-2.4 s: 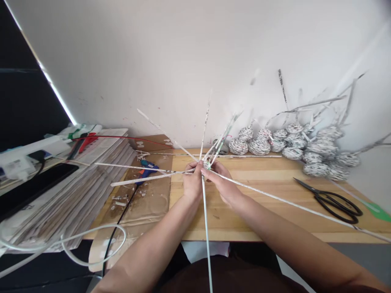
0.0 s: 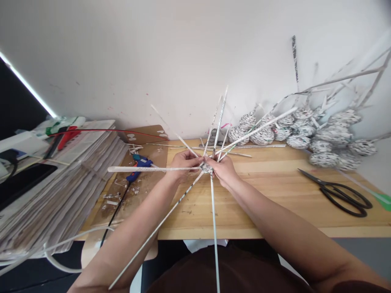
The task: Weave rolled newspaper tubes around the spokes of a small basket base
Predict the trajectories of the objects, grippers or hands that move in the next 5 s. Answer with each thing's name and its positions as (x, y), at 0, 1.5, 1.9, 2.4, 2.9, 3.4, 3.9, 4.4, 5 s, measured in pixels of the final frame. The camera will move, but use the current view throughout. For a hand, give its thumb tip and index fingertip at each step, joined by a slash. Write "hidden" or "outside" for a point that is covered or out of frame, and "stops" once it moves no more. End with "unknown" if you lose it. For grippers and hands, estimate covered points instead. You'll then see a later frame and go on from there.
left hand: (207, 158)/(201, 158) (202, 164)/(203, 152) (203, 164)/(203, 153) (204, 165)/(202, 156) (207, 165)/(204, 158) (207, 161)/(201, 164) stops
right hand: (203, 156)/(210, 162) (206, 154)/(207, 158) (203, 159)/(208, 159) (203, 158)/(205, 158) (204, 160)/(208, 161) (207, 163)/(208, 164) (201, 162)/(203, 164) stops

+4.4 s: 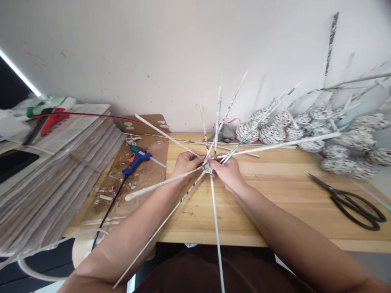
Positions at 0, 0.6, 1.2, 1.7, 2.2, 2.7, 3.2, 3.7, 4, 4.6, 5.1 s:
left hand: (210, 156)/(207, 156) (210, 157)/(207, 158) (212, 161)/(205, 155) (211, 158)/(205, 153) (208, 153)/(207, 155) (212, 161)/(210, 160) (210, 155)/(207, 158) (212, 155)/(205, 158) (212, 157)/(207, 160) (219, 160)/(211, 161) (216, 161)/(212, 160)
right hand: (208, 159)/(209, 163) (208, 159)/(209, 163) (210, 161)/(209, 163) (211, 154)/(210, 157) (214, 156)/(212, 157) (216, 159)/(207, 154) (214, 150)/(218, 148) (220, 153)/(220, 148) (213, 166)/(208, 150) (217, 159)/(217, 164) (218, 162)/(220, 164)

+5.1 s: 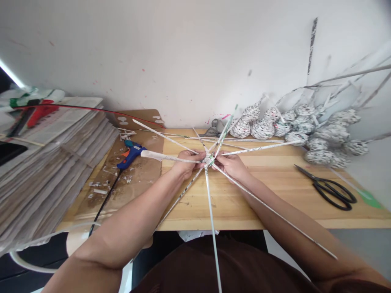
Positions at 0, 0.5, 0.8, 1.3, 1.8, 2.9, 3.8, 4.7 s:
small woven newspaper basket base with spokes: (208, 160) (207, 163) (207, 164) (207, 164) (207, 162) (203, 162) (211, 155) (217, 156)
left hand: (211, 154)/(207, 154) (212, 153)/(207, 155) (212, 153)/(205, 157) (212, 155)/(204, 156) (209, 153)/(204, 154) (209, 154)/(203, 156) (211, 150)/(204, 151) (219, 149)/(213, 149)
right hand: (213, 153)/(214, 157) (212, 154)/(212, 155) (213, 154)/(214, 155) (211, 154)/(216, 157) (212, 154)/(216, 157) (211, 158)/(213, 158) (208, 153)/(207, 149) (217, 146)/(215, 149)

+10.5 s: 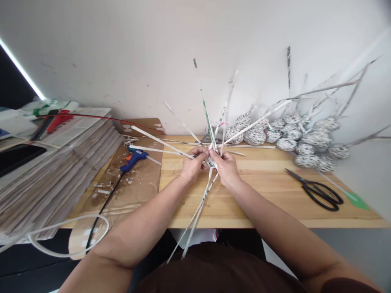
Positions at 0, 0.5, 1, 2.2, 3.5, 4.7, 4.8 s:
small woven newspaper basket base with spokes: (210, 160) (230, 151) (221, 158) (212, 165) (213, 161) stops
left hand: (211, 151)/(207, 154) (218, 162)/(218, 151) (211, 153)/(208, 149) (213, 158)/(208, 158) (212, 157)/(210, 155) stops
right hand: (211, 149)/(209, 150) (229, 139)/(228, 144) (216, 149)/(219, 155) (210, 156)/(214, 158) (212, 151)/(210, 149) (212, 158)/(208, 150) (215, 160)/(208, 151)

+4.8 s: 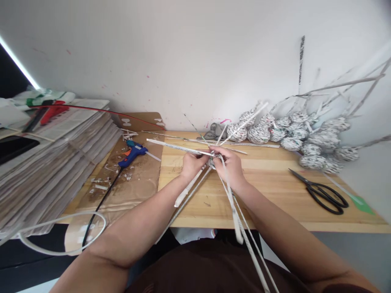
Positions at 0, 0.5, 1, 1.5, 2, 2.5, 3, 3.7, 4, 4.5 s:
left hand: (211, 154)/(212, 152) (211, 152)/(210, 150) (215, 157)/(212, 152) (217, 156)/(213, 152) (216, 154)/(213, 154) (218, 157)/(216, 156) (214, 149)/(213, 154) (213, 149)/(204, 153) (213, 148)/(203, 152) (216, 151)/(208, 155)
right hand: (217, 158)/(210, 148) (221, 157)/(217, 151) (216, 151)/(218, 151) (220, 152)/(222, 155) (215, 152)/(215, 155) (215, 152)/(213, 155) (216, 152)/(218, 155) (215, 155)/(216, 157) (214, 153)/(212, 157) (216, 152)/(215, 159)

